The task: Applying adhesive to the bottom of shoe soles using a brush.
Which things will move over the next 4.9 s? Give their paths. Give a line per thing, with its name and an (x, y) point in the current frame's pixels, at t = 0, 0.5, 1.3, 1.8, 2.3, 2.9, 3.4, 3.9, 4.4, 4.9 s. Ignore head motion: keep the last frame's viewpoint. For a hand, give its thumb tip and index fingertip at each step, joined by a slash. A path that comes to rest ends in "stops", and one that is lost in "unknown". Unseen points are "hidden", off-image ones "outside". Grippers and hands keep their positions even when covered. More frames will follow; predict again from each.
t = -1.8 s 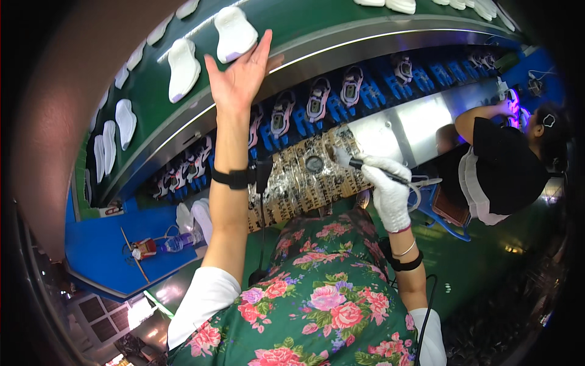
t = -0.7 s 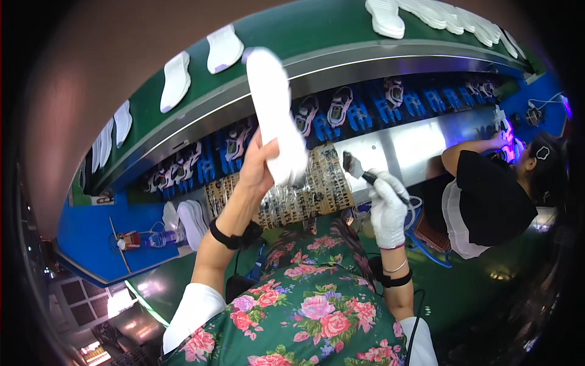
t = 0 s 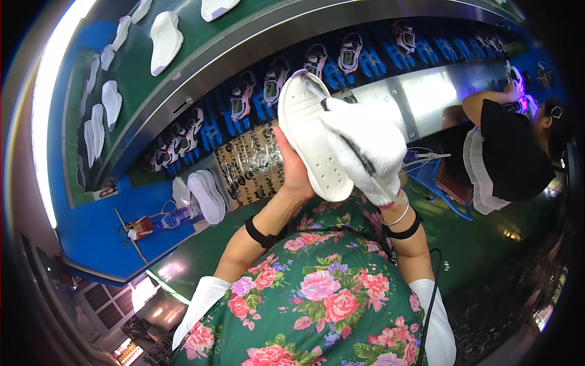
adhesive brush with black handle: (335, 114) (308, 143) (316, 160) (311, 178) (314, 181) (324, 179) (342, 147) (347, 132) (344, 133) (340, 130)
white shoe sole with purple tip: (313, 135) (304, 143) (282, 125) (278, 113) (296, 121) (308, 133) (328, 141) (321, 131) (321, 133) (316, 106)
left hand: (271, 125)/(323, 108) (265, 128)/(313, 114) (237, 118)/(304, 110) (234, 104)/(298, 105) (256, 90)/(322, 110) (286, 102)/(329, 122) (306, 131)/(332, 128) (294, 123)/(335, 119) (299, 127)/(337, 123) (292, 104)/(334, 94)
right hand: (338, 140)/(333, 120) (323, 168)/(312, 152) (318, 179)/(313, 169) (318, 192)/(311, 186) (320, 198)/(314, 190) (330, 183)/(326, 174) (349, 158)/(350, 150) (354, 151)/(354, 137) (351, 160)/(351, 141) (350, 159)/(344, 146)

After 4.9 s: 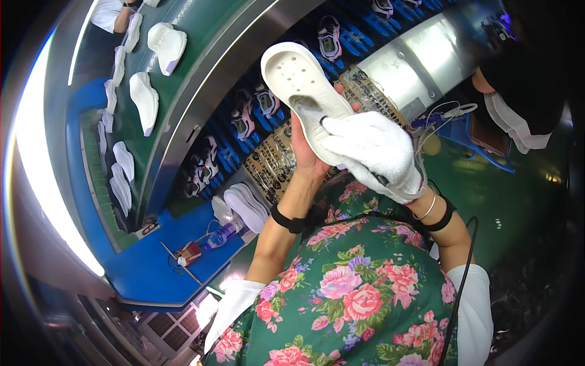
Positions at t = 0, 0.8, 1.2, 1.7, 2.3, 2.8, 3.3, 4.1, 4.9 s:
adhesive brush with black handle: (329, 124) (342, 151) (344, 142) (341, 176) (363, 157) (370, 103) (354, 156) (367, 132) (390, 120)
white shoe sole with purple tip: (308, 102) (295, 91) (310, 90) (316, 97) (327, 94) (344, 112) (324, 99) (178, 37) (178, 37)
white shoe sole with purple tip: hidden hidden hidden hidden hidden hidden hidden outside (227, 5)
left hand: (284, 109)/(323, 84) (266, 98)/(319, 74) (265, 92)/(319, 66) (274, 88)/(328, 71) (296, 85)/(340, 74) (312, 101)/(353, 95) (285, 91)/(339, 79) (173, 64)/(208, 23) (214, 33)/(207, 19)
right hand: (349, 150)/(337, 139) (354, 164)/(347, 155) (355, 163)/(348, 157) (358, 181)/(353, 176) (374, 163)/(370, 152) (382, 125)/(371, 114) (360, 173)/(360, 165) (377, 133)/(373, 124) (400, 122)/(398, 113)

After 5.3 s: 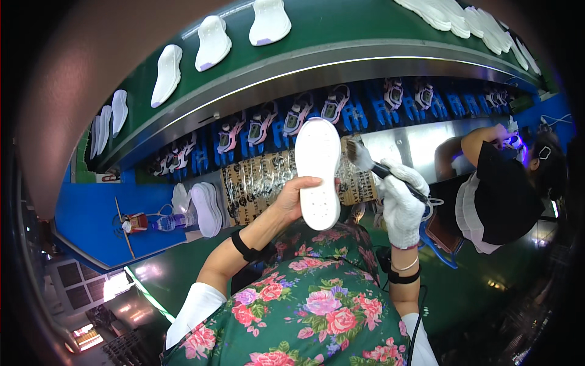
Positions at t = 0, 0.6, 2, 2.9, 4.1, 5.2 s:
adhesive brush with black handle: (381, 170) (349, 148) (339, 175) (336, 195) (387, 138) (343, 168)
white shoe sole with purple tip: (318, 174) (328, 171) (317, 160) (314, 141) (308, 36) (327, 163)
left hand: (317, 177)/(332, 169) (292, 151)/(339, 142) (275, 136)/(332, 145) (276, 115)/(333, 130) (279, 27)/(311, 13) (306, 156)/(345, 153)
right hand: (391, 182)/(396, 168) (351, 180)/(351, 159) (342, 206)/(340, 194) (338, 216)/(337, 205) (403, 145)/(404, 134) (350, 188)/(350, 172)

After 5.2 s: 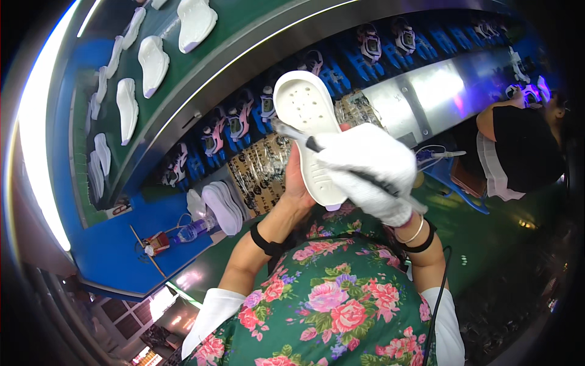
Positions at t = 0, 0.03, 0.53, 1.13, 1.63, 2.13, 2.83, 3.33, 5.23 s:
adhesive brush with black handle: (318, 146) (323, 141) (326, 131) (336, 156) (329, 190) (350, 168) (330, 184) (369, 139) (408, 141)
white shoe sole with purple tip: (311, 137) (312, 138) (295, 115) (288, 109) (301, 111) (326, 118) (324, 108) (341, 112) (196, 7)
left hand: (287, 136)/(330, 120) (286, 135)/(329, 118) (266, 117)/(311, 94) (263, 110)/(324, 97) (263, 105)/(330, 99) (288, 94)/(349, 98) (286, 86)/(346, 86) (315, 101)/(353, 103) outside
right hand: (334, 168)/(326, 150) (339, 165)/(333, 147) (339, 165)/(331, 151) (346, 179)/(342, 166) (344, 204)/(339, 198) (360, 186)/(358, 178) (340, 202)/(336, 192) (375, 151)/(372, 139) (409, 143)/(406, 136)

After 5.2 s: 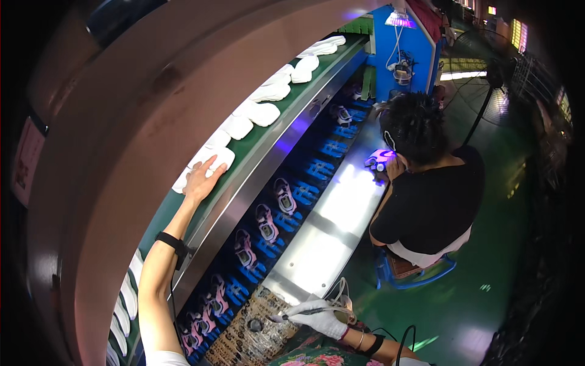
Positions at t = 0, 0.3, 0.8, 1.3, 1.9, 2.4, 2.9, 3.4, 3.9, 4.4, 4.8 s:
adhesive brush with black handle: (292, 316) (301, 306) (288, 307) (275, 313) (231, 327) (211, 328) (216, 340) (227, 356) (233, 358) outside (244, 355)
white shoe sole with purple tip: (214, 161) (236, 131) (216, 153) (162, 262) (235, 330) (232, 335) (236, 338) (224, 335) (211, 328) (217, 326) (238, 322)
left hand: (225, 168)/(214, 157) (251, 137)/(239, 130) (212, 159)/(204, 149) (154, 275)/(149, 251) (206, 329)/(237, 318) (204, 336)/(226, 316) (205, 336)/(231, 317) (195, 334)/(225, 318) (186, 331)/(216, 319) (188, 318)/(225, 315) (204, 309)/(246, 311)
right hand: (293, 318)/(290, 313) (299, 310)/(297, 305) (288, 311)/(285, 305) (272, 316)/(269, 310) (244, 336)/(235, 328) (228, 343)/(215, 336) (231, 351)/(219, 346) (239, 363)/(230, 359) outside/(236, 365) outside outside

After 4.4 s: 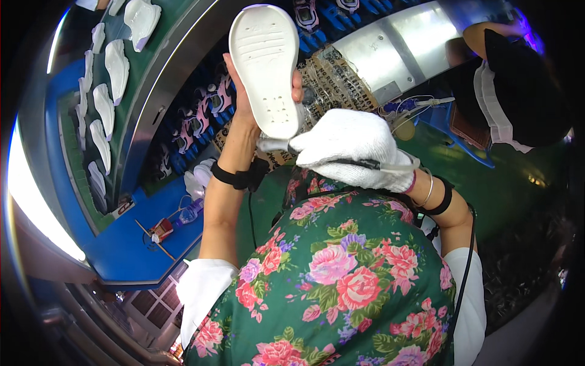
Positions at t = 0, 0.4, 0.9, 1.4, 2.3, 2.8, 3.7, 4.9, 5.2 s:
adhesive brush with black handle: (298, 149) (313, 123) (328, 85) (321, 99) (328, 60) (323, 89) (342, 110) (360, 131) (397, 48)
white shoe sole with purple tip: (267, 71) (299, 72) (298, 87) (285, 86) (309, 83) (296, 59) (300, 47) (336, 41) (351, 64)
left hand: (217, 60)/(291, 52) (248, 46)/(318, 60) (281, 74)/(310, 65) (250, 99)/(289, 76) (283, 85)/(322, 71) (268, 61)/(319, 39) (265, 46)/(331, 35) (304, 30)/(355, 33) (322, 55)/(363, 55)
right hand: (321, 166)/(306, 157) (321, 156)/(309, 148) (326, 102)/(318, 87) (329, 126)/(323, 109) (342, 97)/(337, 78) (345, 108)/(337, 95) (357, 136)/(349, 127) (369, 130)/(368, 125) (397, 78)/(399, 65)

